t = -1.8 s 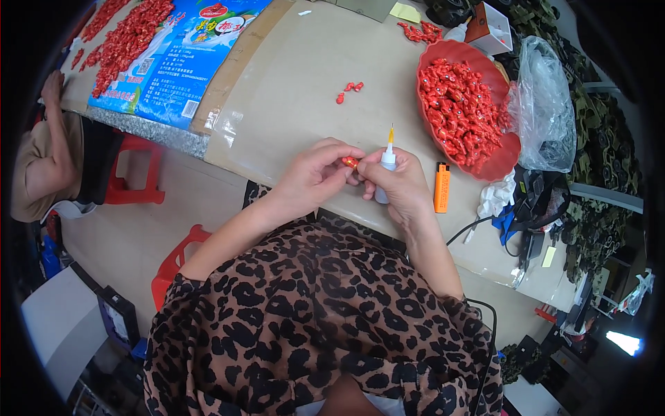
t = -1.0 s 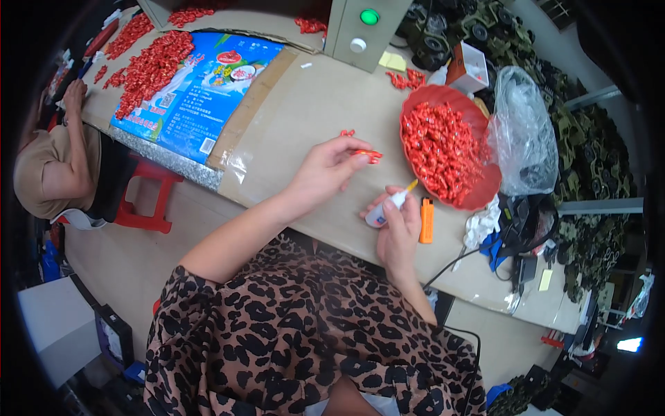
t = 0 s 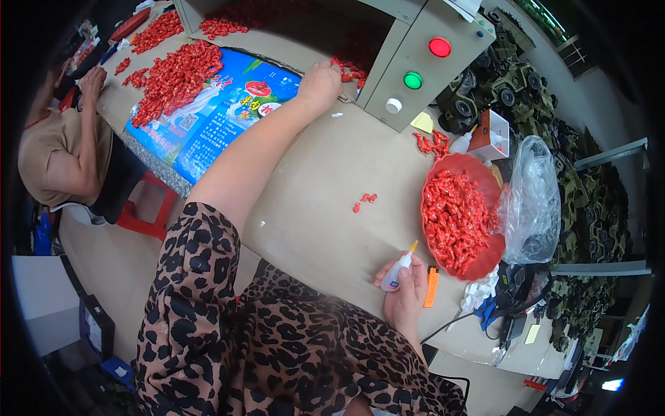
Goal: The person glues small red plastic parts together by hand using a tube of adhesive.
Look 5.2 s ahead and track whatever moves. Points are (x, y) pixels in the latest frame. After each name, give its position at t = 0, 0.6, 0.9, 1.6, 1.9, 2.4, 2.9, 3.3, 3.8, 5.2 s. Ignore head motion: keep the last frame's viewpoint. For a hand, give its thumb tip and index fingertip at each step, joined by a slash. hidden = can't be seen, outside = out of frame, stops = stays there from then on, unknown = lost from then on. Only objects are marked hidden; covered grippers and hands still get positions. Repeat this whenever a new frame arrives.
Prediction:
white glue bottle with yellow nozzle: (396, 272) (395, 265) (417, 259) (404, 274) stops
red plastic figure body: hidden (346, 146) (350, 238) (355, 247) stops
left hand: (341, 82)/(336, 74) (345, 152)/(352, 149) (349, 247)/(358, 235) (355, 256)/(359, 243) stops
right hand: (407, 270)/(406, 256) (403, 269)/(401, 246) (421, 265)/(422, 245) (395, 277)/(409, 266) stops

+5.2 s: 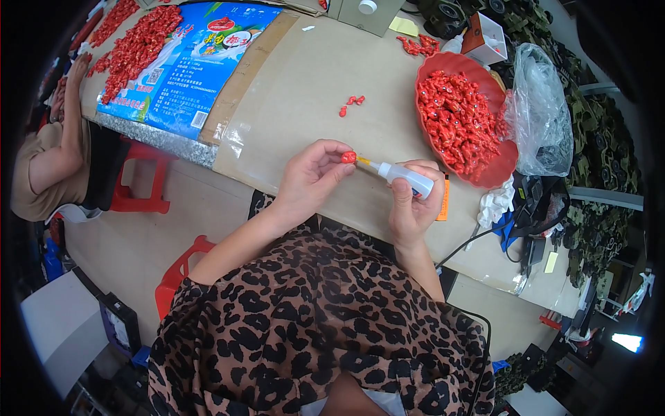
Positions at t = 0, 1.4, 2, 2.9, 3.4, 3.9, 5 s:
white glue bottle with yellow nozzle: (407, 179) (421, 169) (415, 178) (412, 179) (422, 172) (417, 173) (412, 169)
left hand: (351, 168)/(352, 153) (341, 139)/(357, 155) (345, 144)/(356, 166) (345, 145)/(355, 167) (346, 148)/(359, 155) (345, 155)/(357, 149) (343, 158)/(348, 146)
right hand: (399, 182)/(411, 171) (430, 167)/(426, 160) (414, 177)/(417, 168) (409, 178)/(414, 170) (428, 171)/(426, 166) (419, 169)/(420, 166) (417, 165)/(415, 161)

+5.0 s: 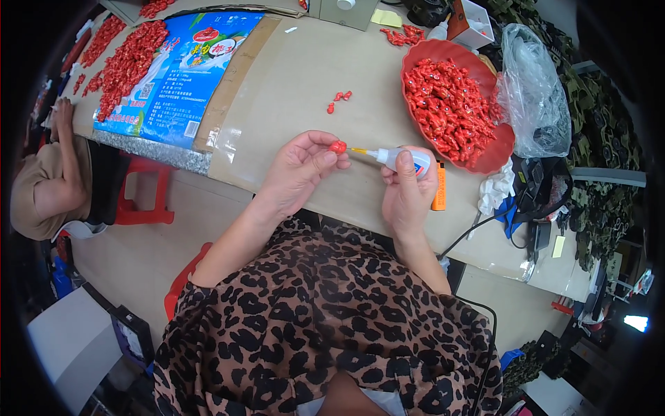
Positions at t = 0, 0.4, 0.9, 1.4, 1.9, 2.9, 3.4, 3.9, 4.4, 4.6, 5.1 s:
white glue bottle with yellow nozzle: (404, 160) (403, 161) (400, 149) (381, 106) (385, 106) (394, 174) stops
red plastic figure body: (338, 148) (337, 149) (332, 145) (332, 147) (331, 150) (358, 166) (358, 170) (357, 168) (356, 165) (354, 163) (349, 166)
small red plastic part: (347, 96) (347, 96) (347, 96) (347, 96) (354, 118) (367, 168) (366, 171) (365, 171) (362, 167) stops
left hand: (333, 154)/(338, 142) (334, 156)/(337, 144) (322, 149)/(329, 140) (316, 148)/(326, 143) (314, 141)/(330, 143) (347, 159)/(363, 160) (348, 163)/(363, 163) (348, 163)/(362, 163) (346, 157)/(361, 158) (346, 158)/(361, 156) (354, 173)/(364, 163)
right hand: (408, 155)/(407, 152) (404, 157)/(405, 153) (400, 149)/(405, 137) (366, 110)/(371, 97) (361, 106)/(366, 105) (378, 162)/(376, 165) (374, 163)/(376, 168) (372, 161)/(373, 172) (368, 161)/(368, 163) (367, 165)/(366, 164) (364, 174)/(366, 173)

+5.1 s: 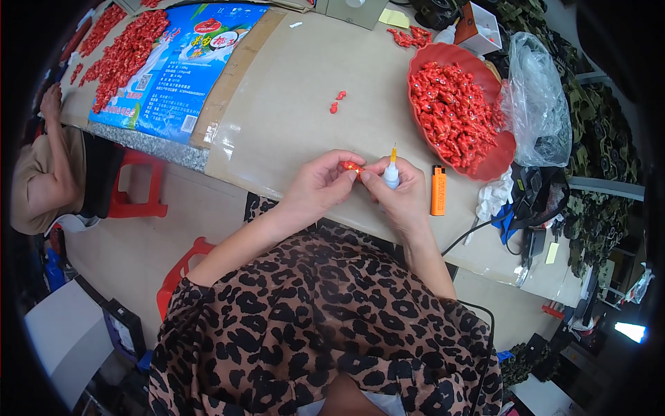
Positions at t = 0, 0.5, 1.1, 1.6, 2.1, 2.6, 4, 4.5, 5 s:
left hand: (356, 175)/(367, 165) (357, 179)/(366, 167) (357, 183)/(365, 168) (358, 181)/(363, 168) (360, 182)/(362, 168) (357, 182)/(366, 166) (356, 187)/(368, 170) stops

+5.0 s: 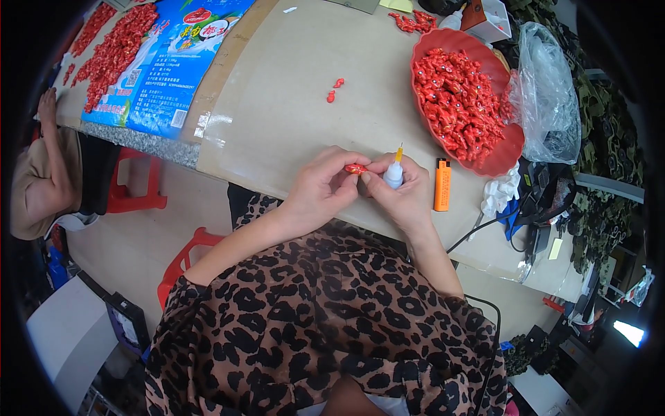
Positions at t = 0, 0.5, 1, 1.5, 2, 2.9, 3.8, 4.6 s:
white glue bottle with yellow nozzle: (393, 178) (394, 165) (391, 165) (395, 166) (399, 166) (402, 172) (401, 157) (410, 151)
red plastic figure body: (354, 168) (355, 158) (351, 158) (360, 162) (364, 157) hidden hidden hidden
red plastic figure body: hidden hidden hidden hidden hidden hidden (305, 0) (335, 143)
left hand: (356, 181)/(367, 163) (359, 165)/(368, 153) (358, 172)/(366, 159) (355, 167)/(365, 149) (358, 171)/(365, 154) (378, 50)/(382, 43) outside/(306, 0) (349, 158)/(339, 135)
right hand: (365, 176)/(370, 172) (370, 164)/(370, 163) (367, 165)/(368, 165) (371, 163)/(371, 158) (376, 161)/(376, 151) (410, 168)/(400, 145) (413, 155)/(406, 137) (420, 151)/(413, 138)

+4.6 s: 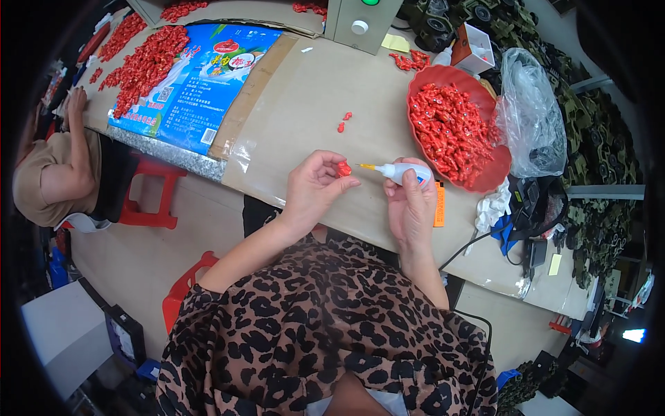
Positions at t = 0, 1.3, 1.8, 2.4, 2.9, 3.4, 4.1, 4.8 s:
white glue bottle with yellow nozzle: (406, 174) (396, 190) (396, 189) (396, 190) (397, 190) (397, 189) (398, 190) (413, 179)
right hand: (415, 173)/(409, 162) (387, 192)/(400, 179) (387, 193)/(401, 181) unknown

